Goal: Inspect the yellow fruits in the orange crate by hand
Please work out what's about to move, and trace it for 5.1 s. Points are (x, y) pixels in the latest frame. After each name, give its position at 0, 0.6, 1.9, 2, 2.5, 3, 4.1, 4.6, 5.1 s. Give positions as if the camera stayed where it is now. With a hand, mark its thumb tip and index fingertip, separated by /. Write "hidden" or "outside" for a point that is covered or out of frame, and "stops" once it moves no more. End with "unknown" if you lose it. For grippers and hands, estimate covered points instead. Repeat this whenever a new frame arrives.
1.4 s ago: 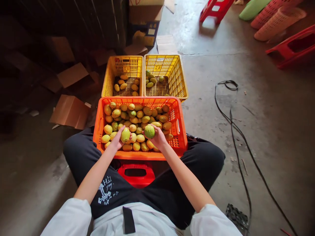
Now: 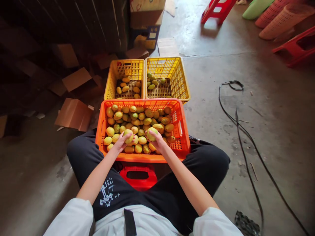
yellow-green mango: (128, 136) (130, 135) (128, 138) (128, 138) (128, 138) (129, 139) (126, 127) (129, 128) (130, 129)
green mango: (152, 134) (149, 133) (149, 137) (149, 136) (149, 136) (149, 136) (158, 125) (154, 128) (150, 131)
left hand: (133, 132)/(129, 133) (128, 127)/(131, 126) (132, 130)/(129, 133) (133, 132)/(129, 133) (130, 130)/(128, 133) (134, 132)/(130, 134) (126, 122)/(125, 121) (133, 124)/(129, 123) (133, 127)/(131, 123)
right hand: (148, 131)/(150, 130) (151, 126)/(150, 127) (146, 131)/(148, 132) (148, 129)/(149, 132) (147, 130)/(149, 130) (147, 130)/(149, 131) (158, 116)/(157, 119) unknown

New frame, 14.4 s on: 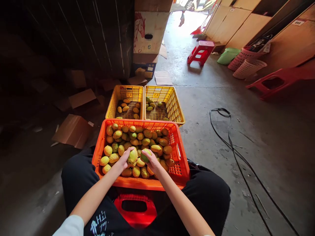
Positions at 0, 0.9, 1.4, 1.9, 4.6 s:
right hand: (140, 151)/(144, 150) (147, 147)/(144, 148) (143, 149)/(144, 149) unknown

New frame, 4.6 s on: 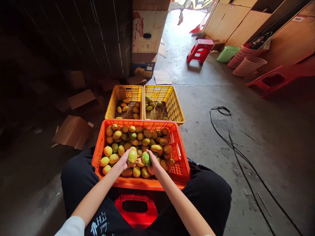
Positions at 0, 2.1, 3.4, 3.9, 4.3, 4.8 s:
left hand: (131, 148)/(137, 152) (136, 150)/(133, 152) (137, 149)/(134, 151) (131, 145)/(135, 148) (128, 145)/(134, 147) (134, 144)/(131, 146)
right hand: (144, 147)/(145, 153) (141, 150)/(143, 151) (142, 148)/(146, 149) (146, 145)/(146, 149) (147, 144)/(147, 148) (147, 143)/(148, 146)

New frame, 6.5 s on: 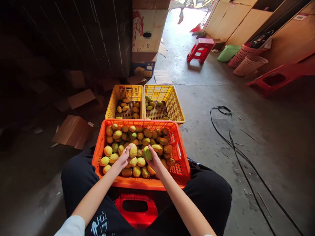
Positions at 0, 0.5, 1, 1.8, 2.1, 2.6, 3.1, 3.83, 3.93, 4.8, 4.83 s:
left hand: (133, 145)/(132, 146) (135, 143)/(137, 146) (132, 141)/(130, 144) (137, 147)/(135, 145) (135, 144)/(131, 146) (130, 140)/(133, 145) (132, 144)/(136, 146) (134, 147)/(130, 148) (134, 145)/(131, 148) (138, 148)/(133, 149) (138, 148)/(133, 150)

